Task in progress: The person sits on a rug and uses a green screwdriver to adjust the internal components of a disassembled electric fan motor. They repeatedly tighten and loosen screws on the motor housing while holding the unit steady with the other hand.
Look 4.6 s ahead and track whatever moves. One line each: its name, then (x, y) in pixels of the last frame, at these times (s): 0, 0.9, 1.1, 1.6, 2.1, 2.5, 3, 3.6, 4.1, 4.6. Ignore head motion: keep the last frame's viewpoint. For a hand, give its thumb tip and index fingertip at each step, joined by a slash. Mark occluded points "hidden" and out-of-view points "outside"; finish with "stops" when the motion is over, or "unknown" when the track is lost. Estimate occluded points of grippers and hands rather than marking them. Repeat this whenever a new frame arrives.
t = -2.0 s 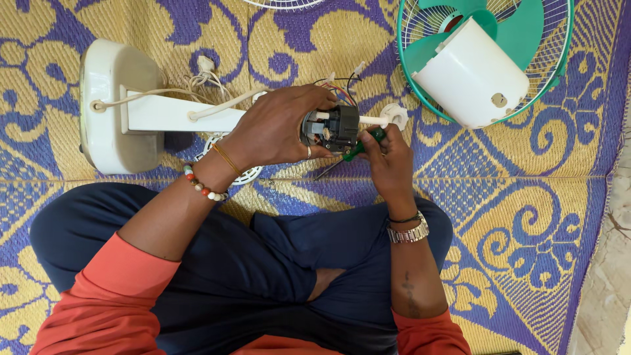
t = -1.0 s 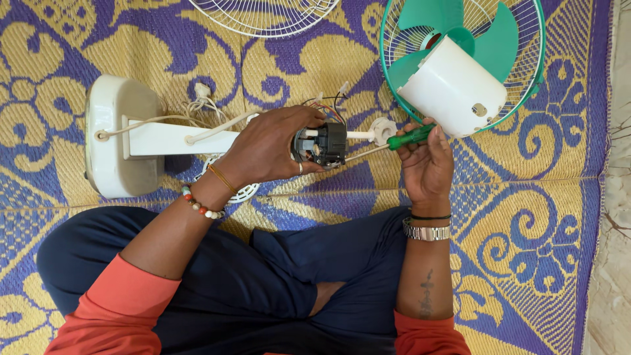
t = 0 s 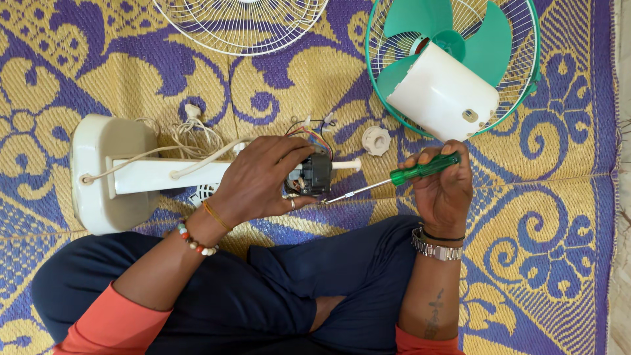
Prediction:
green-handled screwdriver: (398, 177) (394, 198) (390, 199) (387, 195) (384, 196) (387, 196) (386, 197) (384, 200) (381, 204) (379, 204)
right hand: (455, 168)/(444, 155) (455, 206)/(451, 197) (450, 209)/(447, 201) (442, 206)/(445, 204) (437, 207)/(437, 203) (446, 206)/(443, 203) (445, 209)/(448, 207) (448, 208)/(449, 219) (431, 227)/(444, 227) (434, 220)/(441, 227)

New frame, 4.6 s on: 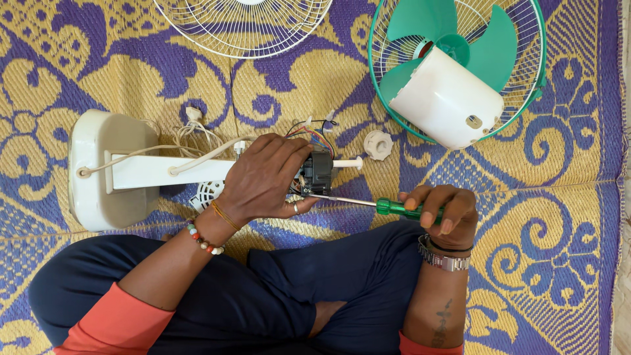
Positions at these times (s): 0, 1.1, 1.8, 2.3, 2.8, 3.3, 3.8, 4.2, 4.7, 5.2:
green-handled screwdriver: (384, 206) (449, 201) (353, 225) (352, 224) (349, 225) (352, 225) (357, 226) (356, 227) (353, 225) (348, 222)
right hand: (440, 223)/(447, 231) (463, 210)/(449, 204) (333, 212)/(321, 192) (332, 211)/(321, 191) (335, 220)/(323, 195) (335, 212)/(329, 196) (339, 202)/(335, 196) (344, 207)/(329, 197) (341, 208)/(324, 194) (331, 198)/(331, 196)

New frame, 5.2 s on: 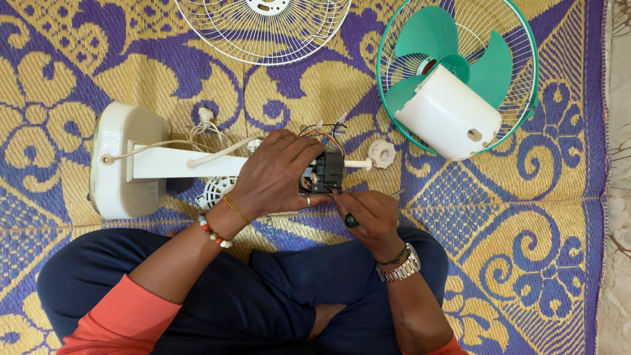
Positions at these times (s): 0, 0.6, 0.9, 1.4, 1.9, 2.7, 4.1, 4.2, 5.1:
green-handled screwdriver: (354, 220) (356, 219) (356, 221) (352, 222) (350, 220) (357, 222) (384, 198) (383, 198) (362, 211)
left hand: (325, 202)/(320, 148) (325, 197)/(321, 147) (325, 195)/(321, 147) (315, 194)/(320, 144) (316, 191)/(320, 144) (320, 200)/(320, 147) (327, 200)/(320, 148) stops
right hand: (337, 198)/(339, 195) (336, 199)/(337, 192) (338, 203)/(331, 191) (341, 216)/(328, 190) (337, 212)/(323, 190) (340, 209)/(326, 193) (385, 201)/(412, 177) (383, 203)/(410, 178) (352, 213)/(384, 196)

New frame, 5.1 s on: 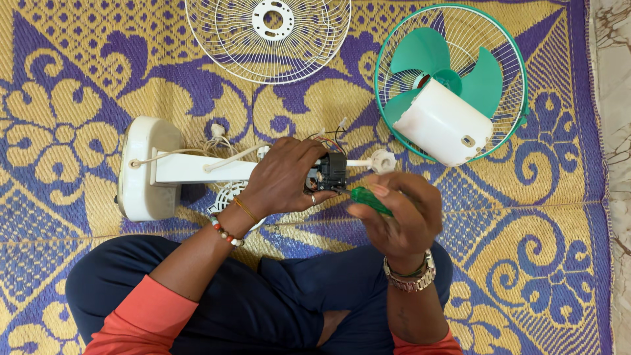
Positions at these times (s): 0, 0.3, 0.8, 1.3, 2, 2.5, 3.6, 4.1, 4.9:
right hand: (353, 199)/(380, 181) (355, 195)/(383, 182) (353, 195)/(383, 174) (362, 203)/(379, 180) (376, 205)/(389, 173) (374, 207)/(391, 180) (369, 198)/(398, 195) (353, 202)/(396, 193) (373, 200)/(389, 186)

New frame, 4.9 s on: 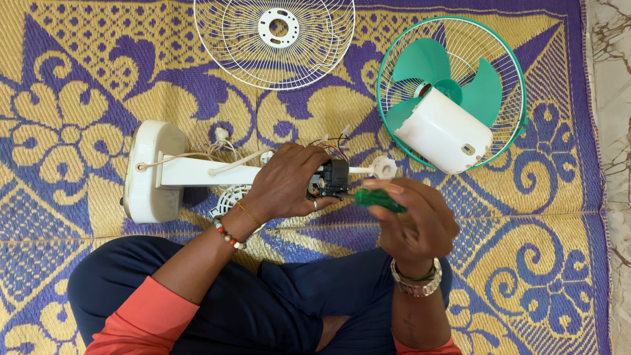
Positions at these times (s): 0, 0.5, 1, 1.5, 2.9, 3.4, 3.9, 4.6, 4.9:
green-handled screwdriver: (366, 198) (370, 207) (267, 201) (255, 191) (287, 272) (275, 247) (273, 239) (387, 204) (393, 204)
right hand: (378, 205)/(393, 191) (367, 210)/(390, 191) (322, 215)/(332, 179) (302, 205)/(297, 188) (314, 226)/(321, 219) (284, 275)/(276, 268) (265, 268)/(265, 264) (412, 219)/(429, 185) (406, 220)/(436, 188)

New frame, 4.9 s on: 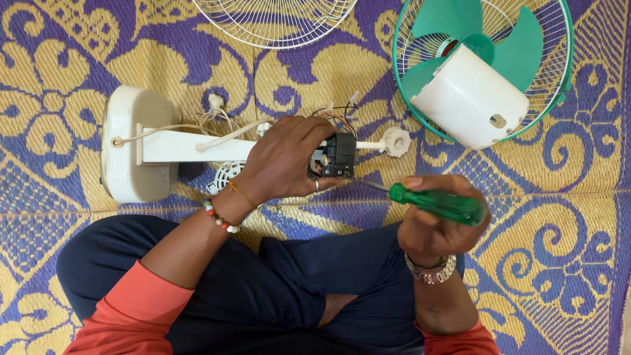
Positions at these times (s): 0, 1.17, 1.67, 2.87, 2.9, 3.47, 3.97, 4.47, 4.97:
green-handled screwdriver: (410, 196) (396, 179) (318, 173) (424, 160) (420, 161) (390, 158) (389, 178) (392, 178) (388, 187)
right hand: (423, 214)/(463, 176) (374, 148)/(419, 141) (374, 214)/(382, 130) (410, 172)/(397, 152) (404, 172)/(393, 153) (365, 166)/(363, 157) (363, 182)/(367, 171) (368, 183)/(370, 172) (419, 206)/(428, 134)

